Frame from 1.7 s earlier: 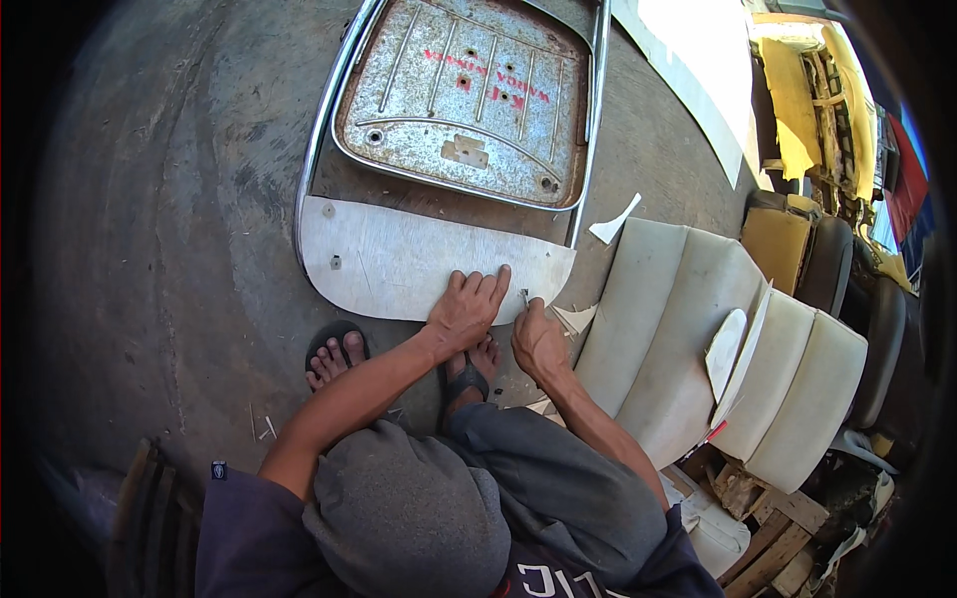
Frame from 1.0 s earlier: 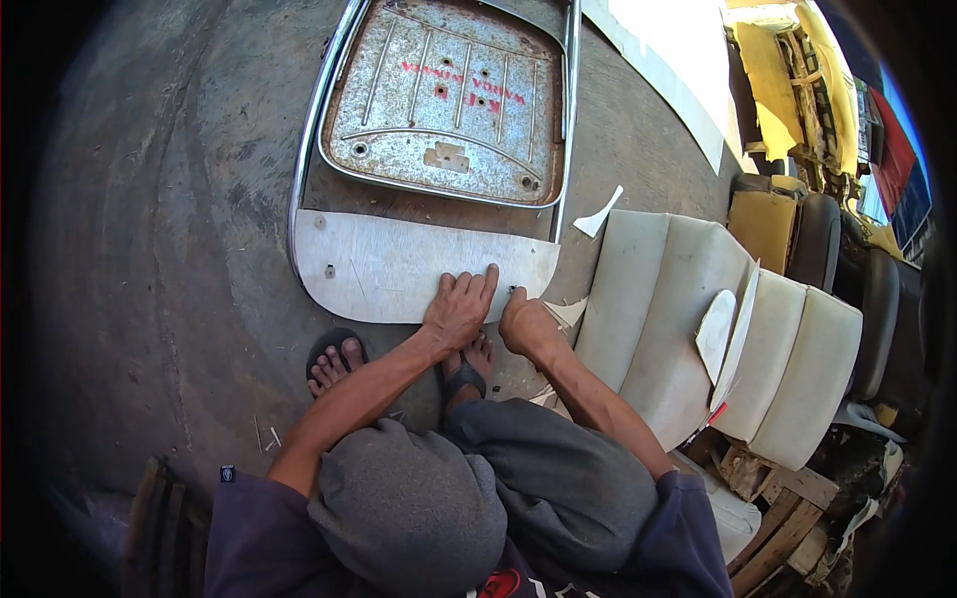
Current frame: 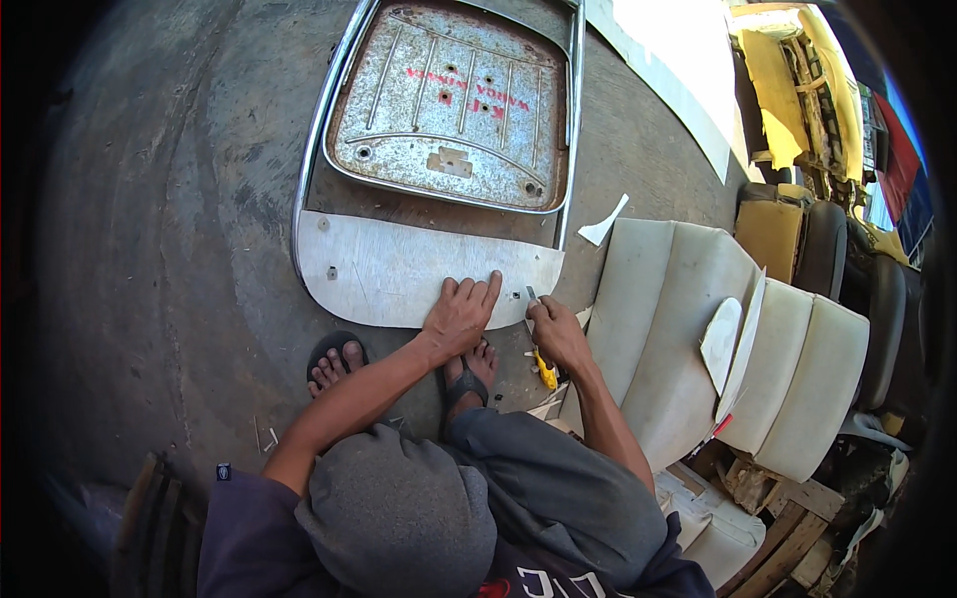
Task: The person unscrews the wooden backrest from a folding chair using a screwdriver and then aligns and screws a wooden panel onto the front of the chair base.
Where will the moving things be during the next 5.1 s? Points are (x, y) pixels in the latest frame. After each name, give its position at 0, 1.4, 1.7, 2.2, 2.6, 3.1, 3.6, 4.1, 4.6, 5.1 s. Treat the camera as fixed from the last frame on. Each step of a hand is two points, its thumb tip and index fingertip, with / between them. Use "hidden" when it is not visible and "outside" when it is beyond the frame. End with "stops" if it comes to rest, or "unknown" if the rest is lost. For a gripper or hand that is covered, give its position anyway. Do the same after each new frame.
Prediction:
slim yellow utility knife: (535, 302) hidden (585, 330) stops
small metal nut: hidden (556, 308) (519, 308) (524, 300) (523, 301) (523, 301) hidden hidden hidden hidden
left hand: (478, 313)/(495, 272) (485, 267)/(487, 253) (515, 305)/(510, 300) (507, 286)/(512, 246) (507, 296)/(515, 245) (509, 295)/(518, 242) (522, 278)/(516, 251) (527, 263)/(517, 249) (533, 267)/(523, 257) (531, 266)/(520, 256)
right hand: (531, 304)/(532, 318) (558, 309)/(558, 293) (529, 315)/(530, 300) (531, 307)/(533, 300) (532, 307)/(534, 304) (527, 307)/(532, 302) (535, 307)/(530, 299) (532, 302)/(543, 289) (528, 308)/(557, 301) (524, 308)/(548, 306)

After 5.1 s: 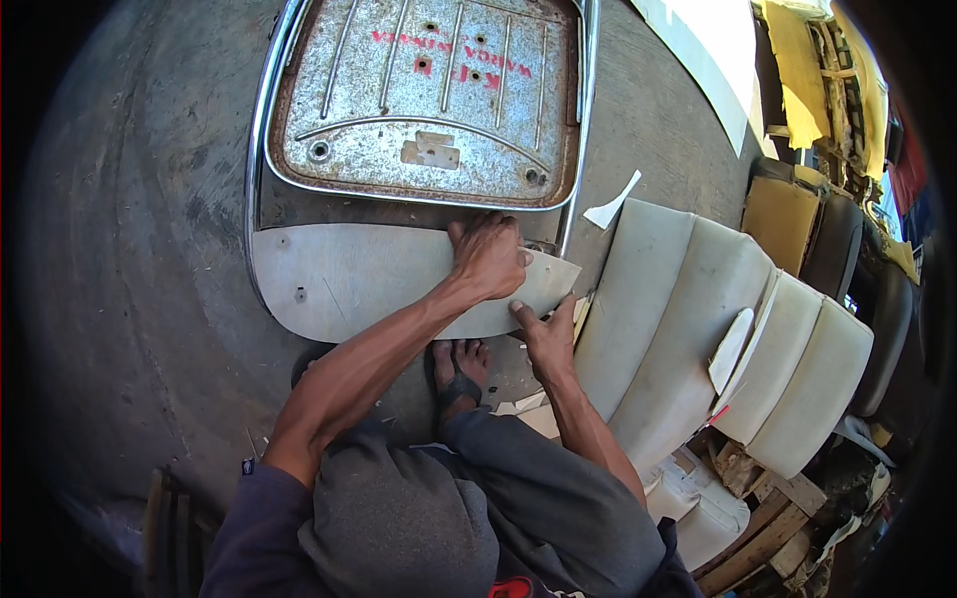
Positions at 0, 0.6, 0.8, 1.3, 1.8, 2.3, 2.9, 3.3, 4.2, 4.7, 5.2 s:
rusty chrome folding chair: (429, 117) (429, 117) (429, 117) (429, 117) (429, 117) (429, 117) (429, 117) (429, 117) (429, 117) (444, 96) (444, 94)
curved pale wooden panel: (411, 280) (410, 281) (409, 279) (410, 284) (410, 284) (410, 284) (410, 284) (410, 284) (410, 284) (379, 277) (357, 278)
slim yellow utility knife: (581, 321) (581, 321) (581, 321) (581, 321) (581, 321) (581, 321) (581, 321) (579, 316) (573, 302) (552, 285) (533, 298)
left hand: (524, 259)/(512, 246) (516, 247)/(504, 225) (511, 251)/(502, 226) (507, 310)/(506, 297) (508, 307)/(505, 298) (503, 318)/(508, 303) (454, 305)/(465, 287) (465, 329)/(475, 311) (447, 348)/(444, 346) (461, 305)/(463, 320) (445, 308)/(445, 305)
right hand: (515, 304)/(543, 298) (520, 310)/(531, 300) (523, 308)/(529, 303) (525, 310)/(529, 303) (525, 309)/(531, 308) (520, 313)/(522, 307) (550, 329)/(568, 311) (566, 326)/(579, 300) (541, 304)/(547, 272) (518, 285)/(517, 274) (522, 301)/(528, 283)

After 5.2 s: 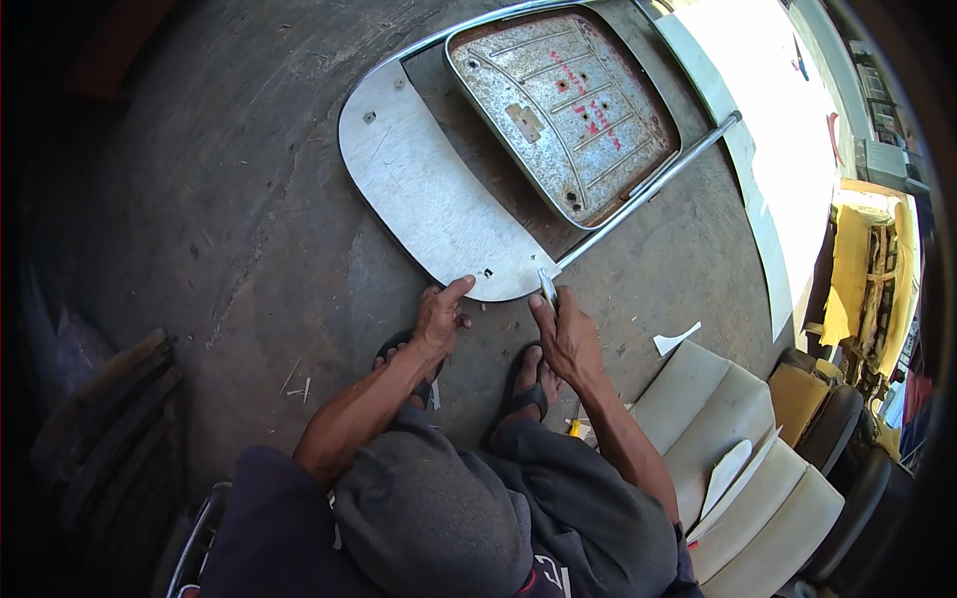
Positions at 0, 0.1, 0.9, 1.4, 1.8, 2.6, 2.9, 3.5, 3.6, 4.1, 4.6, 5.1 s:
rusty chrome folding chair: (544, 117) (550, 115) (566, 109) (568, 107) (573, 104) (580, 104) (585, 104) (577, 106) (579, 104) (589, 118) (608, 155) (602, 154)
curved pale wooden panel: (426, 197) (429, 193) (436, 183) (437, 181) (439, 178) (446, 174) (451, 173) (442, 175) (444, 173) (459, 192) (512, 237) (512, 231)
slim yellow utility knife: (549, 290) (535, 270) (503, 281) (502, 279) (504, 275) (503, 274) (508, 274) (505, 275) (506, 274) (559, 275) (590, 327) (583, 311)
left hand: (470, 278)/(470, 288) (471, 275)/(472, 283) (480, 275)/(485, 285) (484, 273)/(487, 288) (488, 274)/(495, 284) (494, 272)/(489, 293) (495, 273)/(491, 289) (493, 269)/(486, 292) (495, 269)/(489, 290) (515, 293)/(512, 310) (569, 338)/(562, 356) (566, 329)/(558, 352)
right hand: (537, 300)/(549, 298) (539, 291)/(547, 277) (530, 311)/(516, 271) (532, 309)/(518, 269) (537, 308)/(523, 269) (527, 286)/(531, 282) (533, 296)/(533, 282) (533, 290)/(534, 280) (534, 292)/(536, 280) (569, 292)/(575, 298) (585, 347)/(598, 354) (582, 336)/(593, 346)

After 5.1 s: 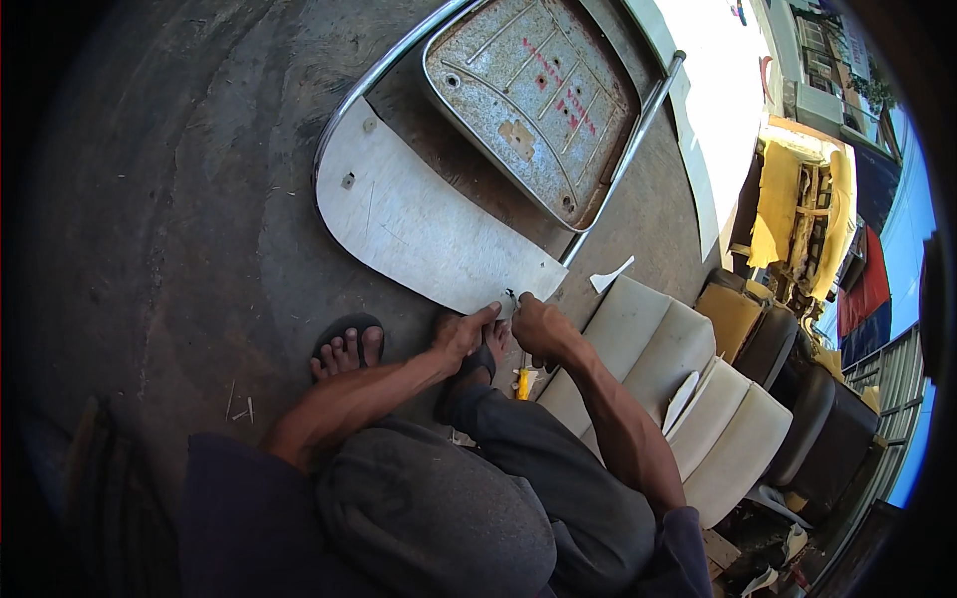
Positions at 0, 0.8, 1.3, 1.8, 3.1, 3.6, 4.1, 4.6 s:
rusty chrome folding chair: (523, 118) (529, 116) (520, 117) (521, 116) (522, 113) (518, 110) (510, 102) (520, 103)
slim yellow utility knife: (516, 300) (519, 299) (512, 297) (510, 296) (507, 295) (509, 290) (565, 300) (533, 280)
left hand: (496, 306)/(491, 327) (488, 299)/(474, 330) (492, 300)/(476, 332) (494, 301)/(480, 330) (493, 300)/(481, 326) (491, 305)/(480, 322) (467, 293)/(458, 311) (462, 283)/(452, 310)
right hand: (516, 318)/(527, 320) (510, 309)/(518, 313) (513, 302)/(517, 306) (511, 300)/(509, 305) (507, 304)/(517, 305) (510, 297)/(511, 285) (548, 308)/(560, 303) (511, 279)/(510, 279)

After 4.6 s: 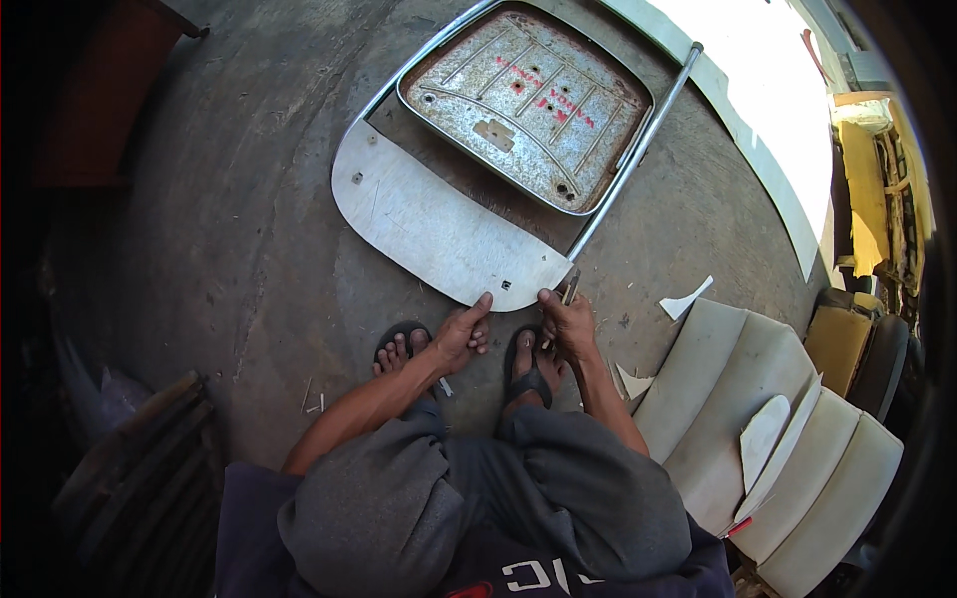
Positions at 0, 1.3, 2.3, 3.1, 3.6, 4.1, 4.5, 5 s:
rusty chrome folding chair: (510, 117) (512, 117) (511, 116) (520, 118) (538, 130) (554, 139) (600, 210) (635, 178)
curved pale wooden panel: (434, 227) (439, 223) (438, 220) (439, 222) (438, 228) (462, 233) (415, 304) (437, 243)
slim yellow utility knife: (570, 292) (566, 287) (564, 286) (580, 325) (571, 400) hidden hidden hidden
small metal screw: hidden hidden hidden hidden hidden hidden (564, 277) (466, 318)
left hand: (488, 292)/(484, 323) (501, 274)/(503, 272) (503, 276)/(502, 269) (475, 292)/(497, 272) (468, 304)/(495, 276) (484, 295)/(511, 267) (475, 324)/(508, 293) (417, 352)/(399, 302)
right hand: (542, 289)/(547, 293) (537, 289)/(538, 292) (536, 288)/(538, 295) (565, 326)/(566, 325) (575, 405)/(582, 402) (584, 334)/(587, 328) (566, 284)/(570, 275) (471, 327)/(490, 316)

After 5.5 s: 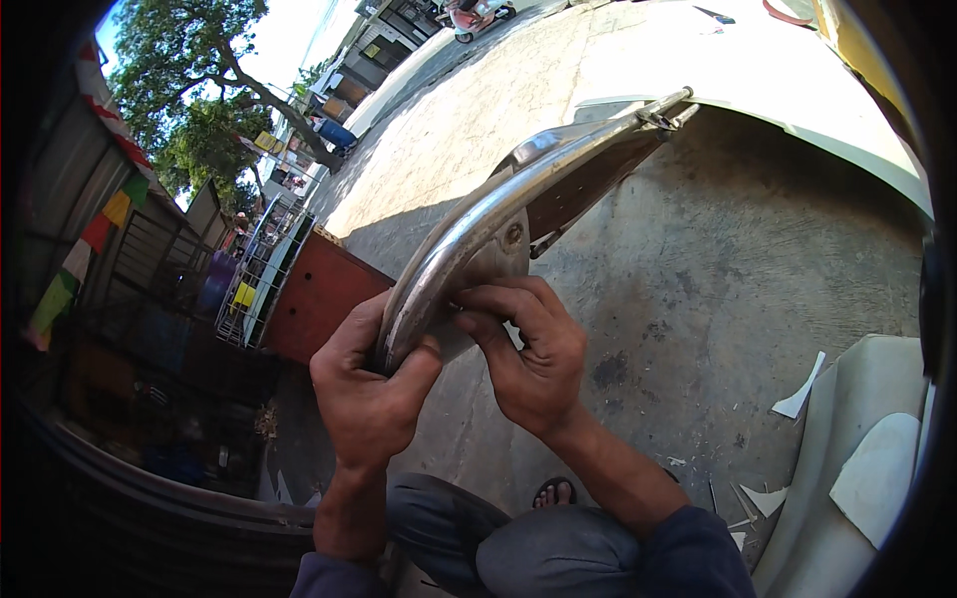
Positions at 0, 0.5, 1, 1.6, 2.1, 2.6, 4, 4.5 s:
rusty chrome folding chair: (550, 173) (510, 188) (524, 215) (526, 216) (513, 215) (510, 216) (464, 215) (464, 237)
curved pale wooden panel: (431, 245) (392, 243) (434, 292) (434, 300) hidden hidden hidden (379, 340)
small metal screw: (453, 306) (415, 303) (517, 261) hidden hidden hidden hidden hidden
left hand: (420, 338)/(411, 296) (398, 337)/(395, 315) (441, 375)/(433, 356) (441, 384)/(443, 358) (432, 365)/(430, 337) (438, 363)/(431, 341) (395, 378)/(384, 337) (371, 442)/(362, 406)
right hand: (464, 320)/(464, 297) (429, 312)/(430, 294) (520, 265)/(508, 268) (502, 258)/(499, 264) (488, 237)/(491, 245) (477, 237)/(469, 249) (425, 235)/(438, 240) (437, 280)/(428, 280)

